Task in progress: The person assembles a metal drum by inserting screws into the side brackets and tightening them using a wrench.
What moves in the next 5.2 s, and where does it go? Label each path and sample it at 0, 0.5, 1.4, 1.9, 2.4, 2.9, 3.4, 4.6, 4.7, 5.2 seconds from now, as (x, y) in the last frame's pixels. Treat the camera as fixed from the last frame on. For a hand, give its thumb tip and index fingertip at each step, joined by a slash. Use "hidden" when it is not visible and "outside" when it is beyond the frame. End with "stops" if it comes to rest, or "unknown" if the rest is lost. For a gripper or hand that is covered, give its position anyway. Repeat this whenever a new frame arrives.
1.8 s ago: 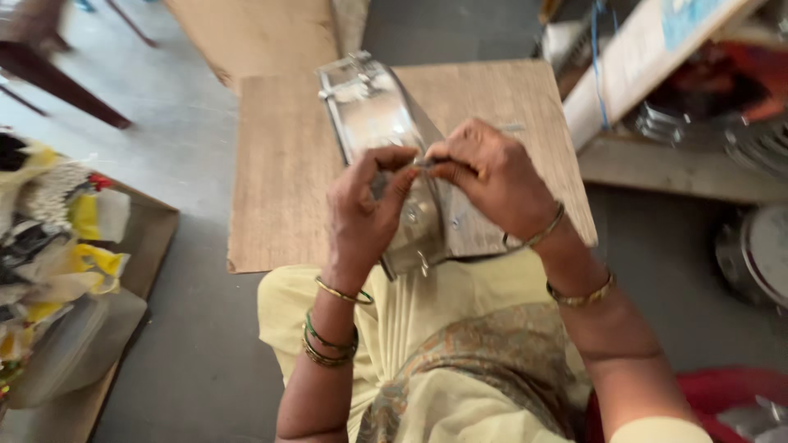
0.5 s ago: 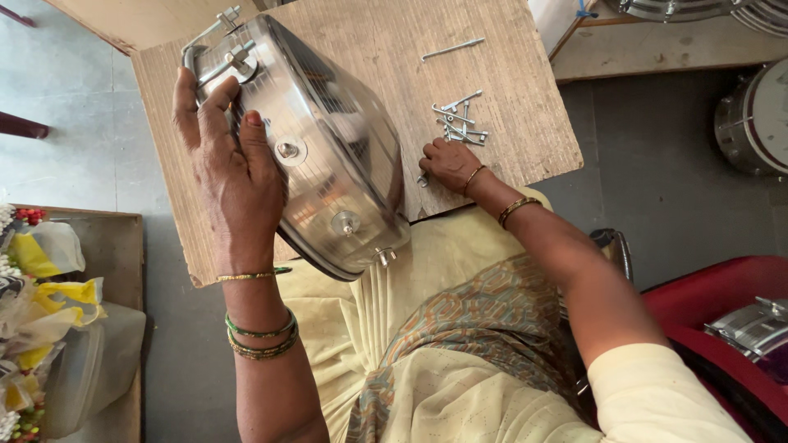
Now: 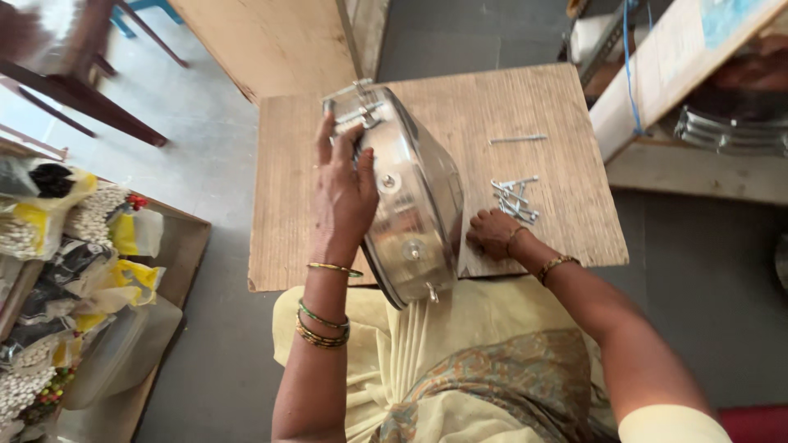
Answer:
metal drum: (400, 197) (401, 202) (414, 244) (408, 247) (403, 255) (413, 258) (415, 251) (412, 248) (413, 252) (416, 246)
open-ended steel wrench: hidden hidden (483, 177) (444, 180) (431, 194) (462, 248) (467, 166) (444, 268) (455, 277) (437, 174)
hooked steel screw: hidden hidden (404, 220) (413, 235) (427, 247) (421, 239) (410, 229) (417, 231) stops
left hand: (367, 148)/(360, 125) (357, 140)/(340, 111) (398, 224)/(397, 218) (415, 239)/(409, 229) (424, 254)/(427, 243) (421, 240)/(415, 231) (407, 234)/(400, 225) (415, 235)/(409, 224) stops
right hand: (484, 246)/(478, 241) (486, 241)/(482, 235) (497, 142)/(495, 103) (438, 139)/(435, 114) (408, 165)/(406, 148) (450, 244)/(454, 240) (470, 135)/(462, 110) (437, 299)/(432, 302) (445, 301)/(451, 313) (427, 143)/(413, 133)

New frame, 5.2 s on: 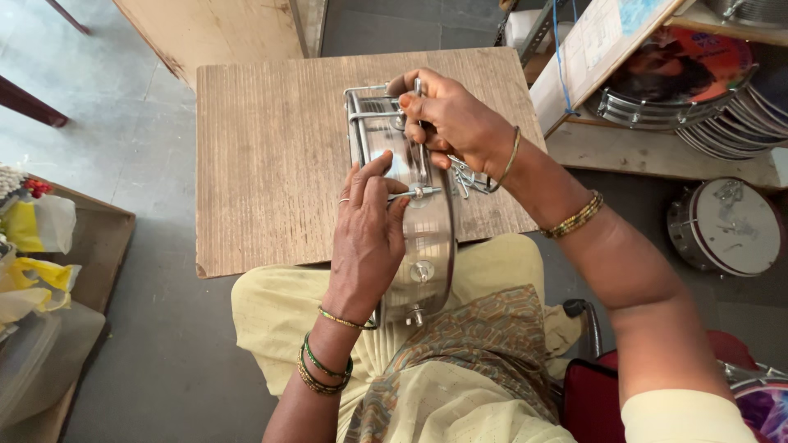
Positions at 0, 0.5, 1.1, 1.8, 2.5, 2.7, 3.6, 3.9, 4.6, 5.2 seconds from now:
open-ended steel wrench: (421, 135) (427, 131) (434, 126) (441, 175) (424, 127) (427, 131) (417, 128) (418, 209) (427, 129) (501, 136)
hooked steel screw: (406, 194) (395, 190) (402, 188) (400, 188) (398, 184) (398, 182) (397, 185) (397, 179) (398, 185) (394, 176)
left hand: (403, 200)/(397, 188) (401, 190)/(395, 180) (400, 192)/(395, 182) (400, 190)/(395, 181) (397, 189)/(392, 180) (398, 187)/(394, 177) (395, 189)/(391, 179) (395, 182)/(390, 174) (398, 189)/(396, 179) (393, 180)/(363, 146)
right hand: (411, 103)/(394, 94) (417, 199)/(418, 183) (425, 86)/(415, 79) (425, 170)/(428, 153) (409, 83)/(397, 86) (419, 100)/(410, 94) (400, 88)/(391, 91) (412, 240)/(408, 248) (412, 96)/(404, 94) (493, 133)/(497, 128)

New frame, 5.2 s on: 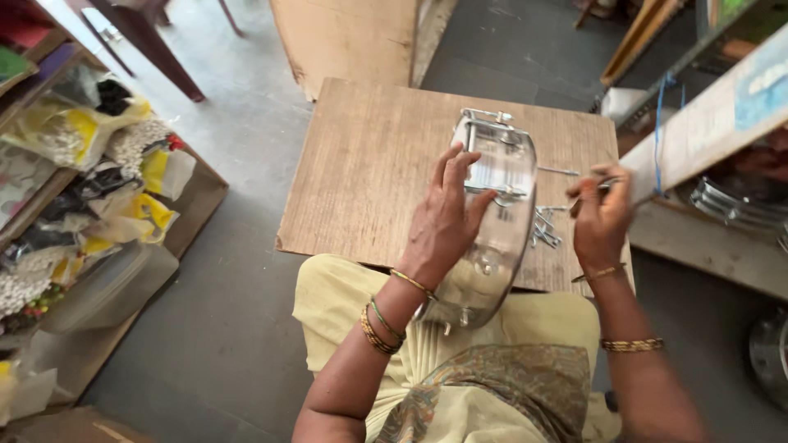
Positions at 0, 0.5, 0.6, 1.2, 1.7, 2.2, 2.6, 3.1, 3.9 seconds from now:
metal drum: (483, 221) (496, 222) (499, 220) (495, 220) stops
hooked steel screw: (495, 191) (497, 190) (499, 191) (495, 182) stops
left hand: (493, 194)/(475, 158) (503, 194)/(474, 169) (503, 194)/(474, 171) (503, 186)/(476, 166) (497, 181)/(473, 164) (495, 180)/(471, 162) (499, 180)/(477, 162) (498, 177)/(477, 162) (495, 175)/(471, 166)
right hand: (589, 182)/(594, 178) (513, 225)/(522, 221) (540, 194)/(544, 189) (532, 196)/(527, 175) (529, 185)/(528, 175) (534, 187)/(528, 170) (528, 190)/(535, 172) (531, 182)/(534, 161) (541, 197)/(544, 151)

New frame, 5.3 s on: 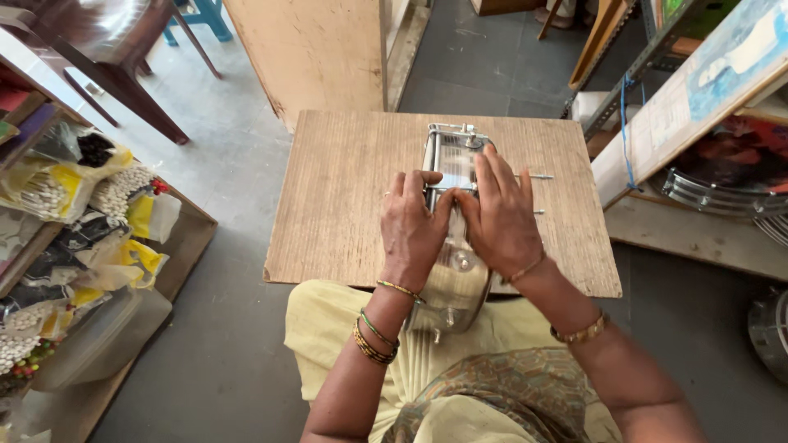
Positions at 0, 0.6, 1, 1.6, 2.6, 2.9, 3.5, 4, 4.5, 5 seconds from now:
hooked steel screw: (451, 190) (451, 186) (447, 184) (445, 182) (445, 172) (448, 176) (450, 182) (467, 195) (462, 137) (455, 133)
left hand: (454, 190)/(435, 179) (452, 189)/(429, 179) (444, 183)/(422, 177) (449, 183)/(401, 163) (444, 183)/(406, 168) (437, 179)/(416, 163) (447, 188)/(446, 179) (448, 195)/(446, 170) (423, 191)/(420, 164) (418, 191)/(414, 165)
right hand: (461, 191)/(483, 149) (475, 226)/(486, 184) (474, 214)/(486, 172) (474, 184)/(478, 172) (472, 186)/(474, 175) (474, 185)/(472, 169) (511, 148)/(511, 136) (485, 152)/(472, 133) (552, 221)/(556, 215) (509, 250)/(506, 249)

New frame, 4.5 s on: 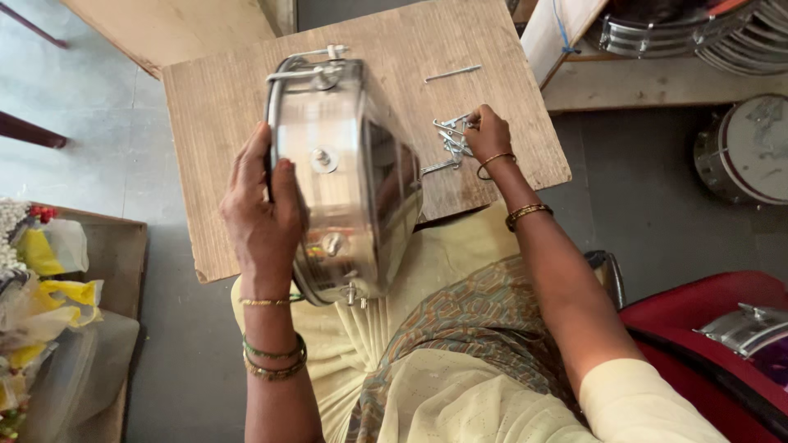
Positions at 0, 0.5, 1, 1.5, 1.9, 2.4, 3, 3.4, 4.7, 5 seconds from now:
metal drum: (342, 180) (342, 173) (329, 185) (344, 206) (338, 212) (313, 203) (313, 180) (352, 165) (345, 154) (345, 154)
open-ended steel wrench: (441, 166) (428, 171) hidden hidden hidden hidden hidden (462, 117) (419, 103) (386, 71)
hooked steel screw: (303, 75) (296, 66) (273, 77) (319, 109) (314, 125) (239, 116) (229, 101) (278, 69) stops
hooked steel screw: (458, 124) hidden hidden hidden hidden (300, 191) (312, 157) (349, 136) (352, 130) (355, 129)
left hand: (281, 160)/(265, 126) (278, 161)/(261, 129) (280, 157)/(262, 125) (295, 133)/(302, 100) (302, 127)/(295, 121) (288, 201)/(276, 195) (290, 147)/(279, 164) (309, 109)/(260, 78) (309, 103)/(267, 60) (312, 106)/(271, 63)
right hand: (470, 125)/(472, 118) (436, 169)/(432, 170) (435, 174)/(437, 172) (414, 230)/(404, 233) (399, 227)/(385, 233) (382, 169)/(367, 178) (398, 172)/(390, 178) (453, 116)/(452, 124) (426, 72)/(418, 39) (389, 29)/(390, 4)

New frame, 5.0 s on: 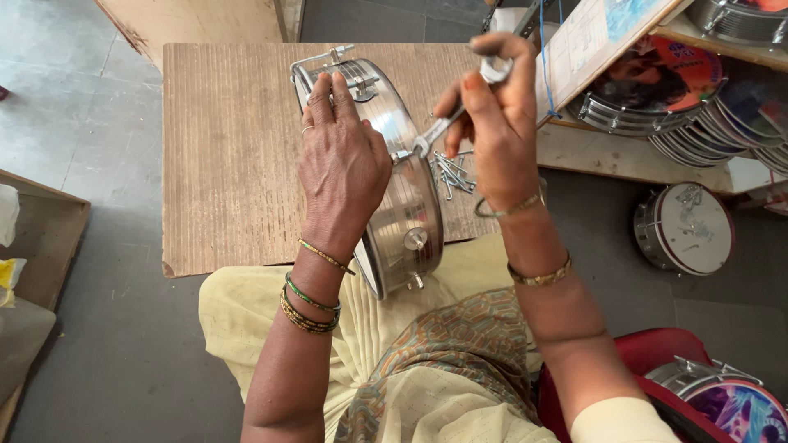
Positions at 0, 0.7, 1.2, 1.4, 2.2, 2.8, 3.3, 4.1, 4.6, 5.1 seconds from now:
open-ended steel wrench: (457, 111) (409, 111) (460, 126) (412, 100) (459, 132) (458, 119) (457, 108) (462, 219) (397, 102) (396, 106)
right hand: (471, 74)/(475, 52) (397, 82)/(399, 59) (480, 106)/(476, 70) (401, 54)/(388, 37) (477, 122)/(474, 88) (406, 139)/(406, 104) (479, 75)/(464, 45) (445, 214)/(445, 219) (384, 57)/(366, 59) (382, 69)/(373, 54)

